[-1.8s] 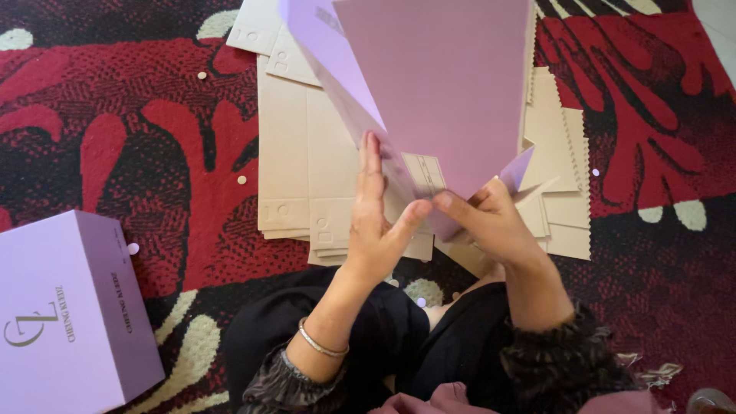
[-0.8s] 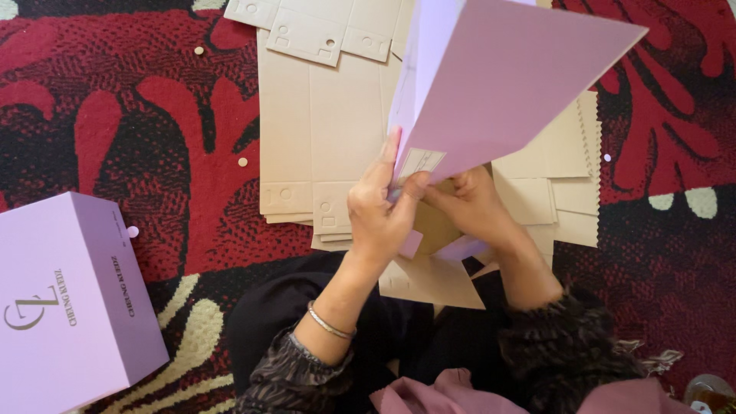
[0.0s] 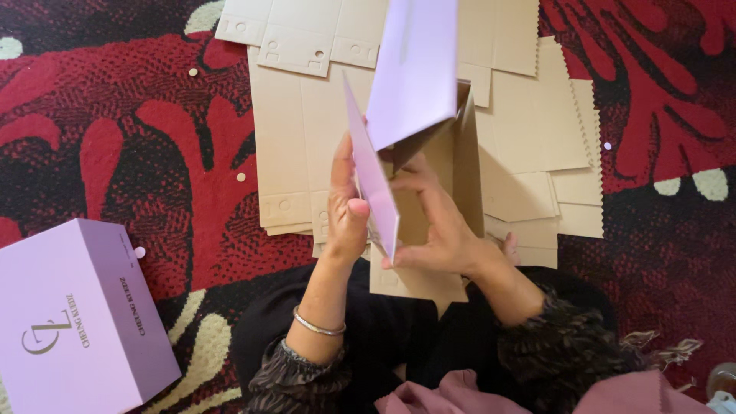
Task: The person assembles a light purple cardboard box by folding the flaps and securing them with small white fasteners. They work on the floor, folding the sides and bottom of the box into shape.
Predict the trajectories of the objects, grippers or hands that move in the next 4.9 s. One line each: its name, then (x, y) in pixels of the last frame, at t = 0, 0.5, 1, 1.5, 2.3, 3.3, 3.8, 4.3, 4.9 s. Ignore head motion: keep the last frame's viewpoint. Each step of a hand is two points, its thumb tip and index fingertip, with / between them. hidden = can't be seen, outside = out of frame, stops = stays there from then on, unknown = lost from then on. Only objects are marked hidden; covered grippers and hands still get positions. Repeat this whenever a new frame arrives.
partly folded light purple cardboard box: (423, 155) (432, 155) (426, 152) (413, 151) (404, 149) (427, 127) (430, 124) (380, 141) (428, 190)
left hand: (358, 208)/(356, 126) (383, 219)/(377, 135) (392, 208)/(365, 131) (363, 194)/(381, 194) (384, 199)/(353, 120) (385, 185)/(354, 115) (398, 182)/(365, 115) (326, 170)/(314, 135) (373, 195)/(365, 184)
right hand: (380, 266)/(387, 174) (392, 279)/(382, 172) (462, 186)/(405, 175) (426, 195)/(395, 199) (469, 157)/(412, 177) (406, 196)/(411, 188) (414, 194)/(417, 179) (411, 188)/(408, 154) (459, 170)/(555, 120)

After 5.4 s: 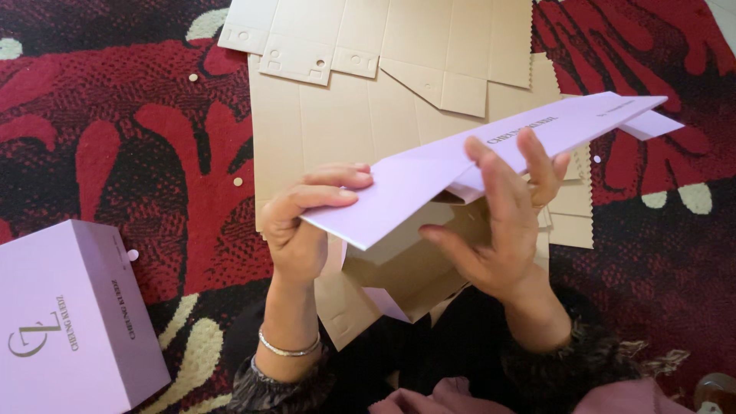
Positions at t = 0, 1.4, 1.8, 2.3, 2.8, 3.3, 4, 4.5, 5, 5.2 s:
partly folded light purple cardboard box: (425, 207) (423, 210) (420, 205) (422, 178) (502, 161) (505, 152) (493, 146) (463, 125) (453, 120) (431, 125)
left hand: (332, 200)/(347, 197) (323, 213)/(314, 151) (336, 178)/(326, 149) (349, 163)/(333, 142) (397, 194)/(420, 157) (388, 225)/(379, 180) (406, 227)/(412, 174) (426, 209)/(390, 156) (408, 193)/(372, 136) (391, 175)/(350, 127)
right hand: (426, 226)/(490, 160) (450, 183)/(452, 167) (441, 176)/(454, 153) (423, 189)/(423, 173) (411, 192)/(432, 141) (464, 143)/(464, 122) (559, 126)/(534, 106) (520, 144)/(491, 125) (469, 185)/(483, 121) (465, 205)/(464, 193)

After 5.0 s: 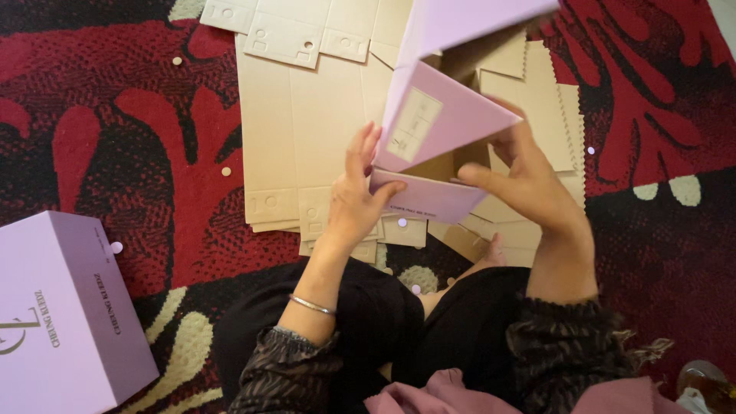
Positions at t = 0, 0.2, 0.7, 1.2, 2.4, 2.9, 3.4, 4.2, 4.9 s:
partly folded light purple cardboard box: (449, 109) (425, 115) (394, 115) (394, 112) (345, 119) (339, 182) (354, 236) (348, 229) (348, 229)
left hand: (402, 184)/(365, 125) (385, 166)/(342, 115) (403, 190)/(400, 156) (391, 195)/(390, 187) (404, 196)/(390, 189) (442, 231)/(435, 231) (459, 297)/(463, 288) (461, 268)/(455, 266) (458, 269)/(459, 267)
right hand: (464, 176)/(478, 111) (459, 196)/(458, 184) (427, 194)/(422, 186) (416, 181)/(416, 183) (414, 194)/(407, 173) (445, 240)/(459, 230) (472, 293)/(475, 288) (463, 284)/(470, 280) (473, 287)/(471, 285)

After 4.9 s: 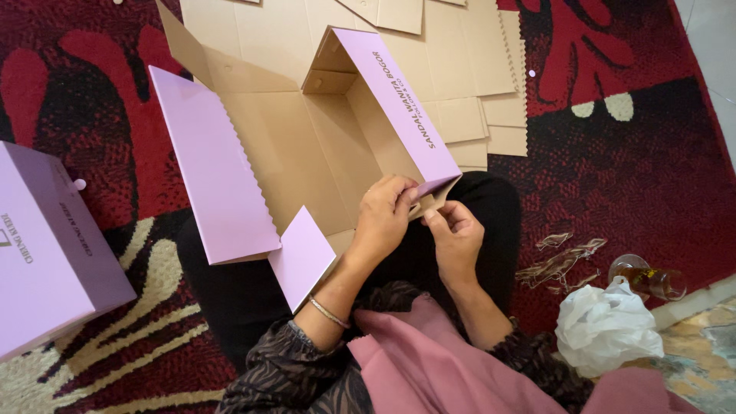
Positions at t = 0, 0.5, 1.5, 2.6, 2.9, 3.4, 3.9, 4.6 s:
partly folded light purple cardboard box: (308, 163) (312, 167) (310, 189) (314, 196) stops
left hand: (411, 190)/(413, 188) (411, 190)/(414, 190) (418, 209)/(418, 205) (415, 209)/(418, 213) (422, 217)/(427, 224) (422, 220)/(426, 228) (424, 222)/(427, 228) (426, 225)/(429, 231)
right hand: (430, 211)/(429, 210) (426, 213)/(426, 212) (439, 231)/(435, 227) (435, 233)/(433, 232) (443, 237)/(441, 237) (446, 239)/(445, 243) (448, 240)/(449, 246) (448, 242)/(451, 250)

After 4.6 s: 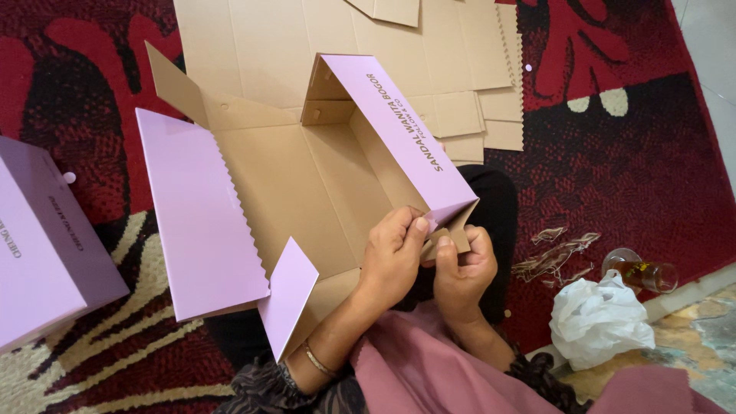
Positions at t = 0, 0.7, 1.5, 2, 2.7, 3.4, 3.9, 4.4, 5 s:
partly folded light purple cardboard box: (308, 190) (308, 189) (307, 193) (310, 196) (313, 197) (306, 199) (294, 197) (298, 156) (316, 201)
left hand: (423, 219)/(425, 225) (423, 223)/(422, 226) (415, 227)/(422, 215) (411, 225)/(414, 214) (413, 224)/(415, 213) (408, 235)/(401, 206) (390, 242)/(392, 215) (370, 244)/(371, 214) (418, 329)/(429, 316)
right hand: (444, 236)/(447, 244) (437, 238)/(446, 245) (432, 237)/(432, 243) (433, 239)/(427, 232) (428, 236)/(426, 232) (446, 226)/(426, 187) (409, 236)/(402, 206) (399, 243)/(394, 209) (430, 305)/(424, 306)

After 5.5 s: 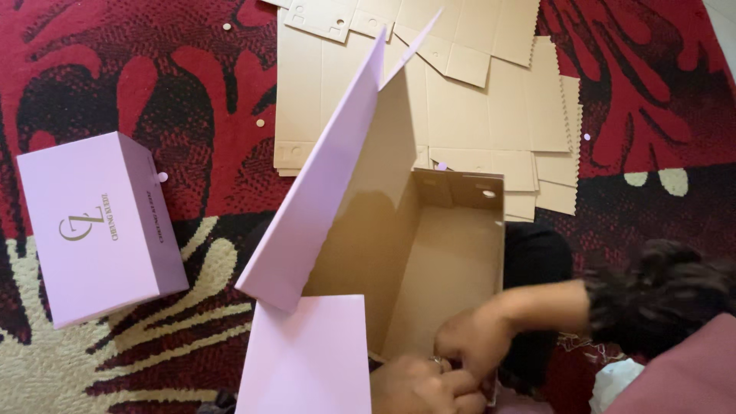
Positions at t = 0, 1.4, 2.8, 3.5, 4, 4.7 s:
partly folded light purple cardboard box: (385, 241) (457, 134) (429, 144) (408, 147) (383, 165) (379, 187)
left hand: (459, 402)/(469, 402) (398, 282)/(399, 264) (362, 277)/(353, 262) (360, 277)/(359, 259) (361, 282)/(378, 274) (397, 319)/(412, 304)
right hand: (472, 393)/(467, 382) (408, 247)/(397, 241) (381, 240)/(363, 242) (380, 246)/(366, 250) (387, 272)/(376, 281) (410, 314)/(396, 312)

